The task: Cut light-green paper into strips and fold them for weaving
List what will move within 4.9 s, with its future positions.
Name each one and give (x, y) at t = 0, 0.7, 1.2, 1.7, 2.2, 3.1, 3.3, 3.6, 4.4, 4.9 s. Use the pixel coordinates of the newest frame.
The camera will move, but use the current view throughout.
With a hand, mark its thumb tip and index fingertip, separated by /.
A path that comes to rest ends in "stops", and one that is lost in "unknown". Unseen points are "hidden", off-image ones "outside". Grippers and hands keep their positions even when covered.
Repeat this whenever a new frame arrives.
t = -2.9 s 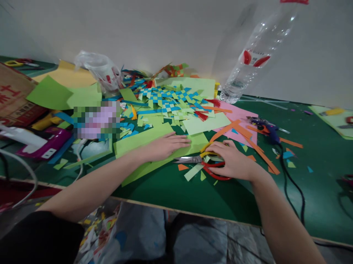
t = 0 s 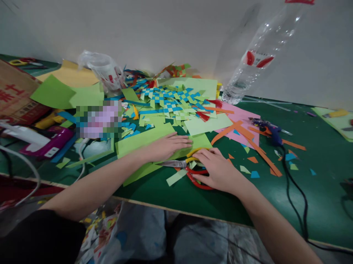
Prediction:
scissors with red and yellow handles: (186, 165) (183, 166) (183, 167) (189, 174) (214, 146) (228, 131) (228, 132) (230, 133) stops
wide light-green paper strip: (196, 143) (196, 143) (196, 143) (190, 145) (180, 145) (192, 145) stops
thin pale-green paper offcut: (176, 177) (172, 178) (172, 179) (180, 188) (204, 165) (228, 128) (237, 127) (235, 127) (234, 130) (234, 130)
left hand: (176, 148)/(192, 148) (178, 148)/(191, 148) (177, 147)/(191, 147) (178, 142)/(188, 142) (166, 129)/(173, 125) (181, 161)/(189, 147) (180, 160)/(189, 149) (179, 158)/(189, 153) (178, 154)/(190, 150) (180, 159)/(189, 150)
right hand: (193, 173)/(190, 159) (190, 175)/(189, 160) (190, 176)/(188, 161) (197, 180)/(191, 166) (220, 154)/(218, 142) (230, 137)/(237, 131) (230, 139)/(236, 132) (235, 137)/(242, 128) (212, 155)/(208, 146) (213, 149)/(210, 150)

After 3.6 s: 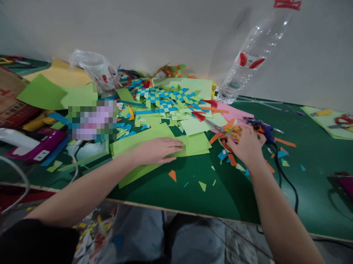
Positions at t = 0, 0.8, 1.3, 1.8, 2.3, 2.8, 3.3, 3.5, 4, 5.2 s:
left hand: (176, 158)/(185, 153) (174, 154)/(186, 150) (177, 159)/(186, 150) (175, 147)/(179, 144) (173, 144)/(178, 142) (173, 143)/(177, 141) (174, 141)/(177, 140) (174, 141)/(175, 139) (173, 138)/(175, 138) (178, 152)/(177, 136)
right hand: (230, 136)/(237, 127) (208, 154)/(205, 145) (209, 148)/(206, 149) (213, 147)/(210, 149) (212, 149)/(212, 152) (205, 150)/(203, 152) (204, 148)/(204, 149) (205, 148)/(205, 149) (205, 147)/(205, 149) (203, 154)/(201, 144)

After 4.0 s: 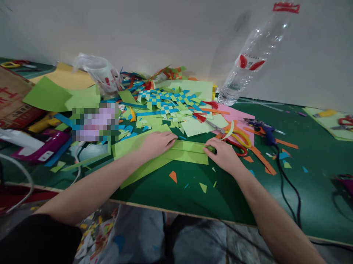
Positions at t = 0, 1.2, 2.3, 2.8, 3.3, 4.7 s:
wide light-green paper strip: (185, 146) (186, 146) (188, 141) (197, 121) (200, 120) (206, 120)
left hand: (173, 140)/(175, 139) (178, 153)/(178, 138) (174, 141)/(171, 141) (177, 137)/(175, 142) (167, 129)/(178, 138) (182, 146)/(176, 153)
right hand: (205, 148)/(205, 150) (204, 156)/(202, 146) (214, 142)/(212, 143) (206, 140)/(216, 123) (186, 137)/(187, 135) (184, 143)/(184, 137)

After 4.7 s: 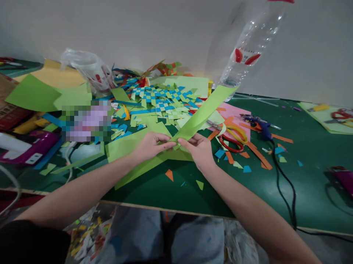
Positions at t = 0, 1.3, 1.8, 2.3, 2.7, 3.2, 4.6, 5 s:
wide light-green paper strip: (201, 116) (204, 116) (208, 113) (207, 114) (200, 121) (198, 119) (193, 129) (194, 130)
left hand: (177, 144)/(172, 151) (178, 148)/(174, 152) (178, 149)/(174, 152) (180, 151)/(172, 154) (179, 150)/(173, 152) (179, 150)/(171, 155) (177, 151)/(167, 160) (179, 153)/(165, 161)
right hand: (179, 141)/(179, 134) (178, 142)/(180, 135) (178, 142)/(180, 136) (177, 143)/(178, 137) (183, 137)/(182, 136) (180, 140)/(179, 139) (208, 120)/(209, 122) (207, 120)/(209, 123)

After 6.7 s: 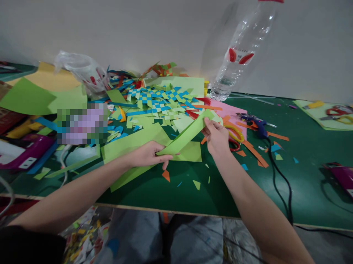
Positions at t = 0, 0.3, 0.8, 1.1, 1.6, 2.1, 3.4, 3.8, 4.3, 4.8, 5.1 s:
wide light-green paper strip: (187, 135) (187, 135) (187, 137) (187, 133) (172, 117) (155, 123) (150, 123) (144, 125) stops
left hand: (174, 159)/(164, 170) (174, 159)/(164, 169) (175, 162)/(165, 174) (172, 153)/(161, 167) (151, 121)/(149, 128) (151, 118)/(149, 129) (169, 143)/(159, 154) (173, 148)/(162, 163) (171, 145)/(162, 160) (168, 140)/(159, 156) (163, 131)/(155, 151)
right hand: (204, 118)/(206, 123) (205, 117)/(208, 122) (202, 118)/(205, 124) (211, 115)/(213, 122) (209, 115)/(209, 120) (181, 134)/(188, 135) (169, 151)/(179, 154) (168, 159)/(172, 157) (167, 159)/(169, 156) (167, 159)/(170, 157) (170, 154)/(175, 154)

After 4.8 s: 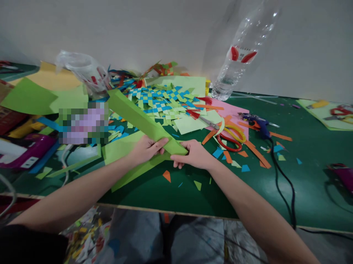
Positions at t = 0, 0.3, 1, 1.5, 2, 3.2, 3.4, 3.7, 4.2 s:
wide light-green paper strip: (145, 123) (146, 123) (160, 120) (171, 118) (168, 124) (164, 144) (166, 145) stops
left hand: (169, 141)/(160, 156) (164, 131)/(156, 151) (137, 109)/(129, 122) (145, 114)/(138, 124) (131, 114)/(130, 108) (169, 144)/(176, 142) (168, 142)/(175, 143) (168, 144)/(176, 143) (168, 146)/(176, 142)
right hand: (168, 160)/(171, 158) (171, 154)/(176, 154) (189, 128)/(195, 138) (201, 119)/(200, 125) (196, 123)/(196, 125) (216, 120)/(214, 114) (228, 124)/(226, 122) (224, 132)/(226, 131) (223, 137)/(229, 129)

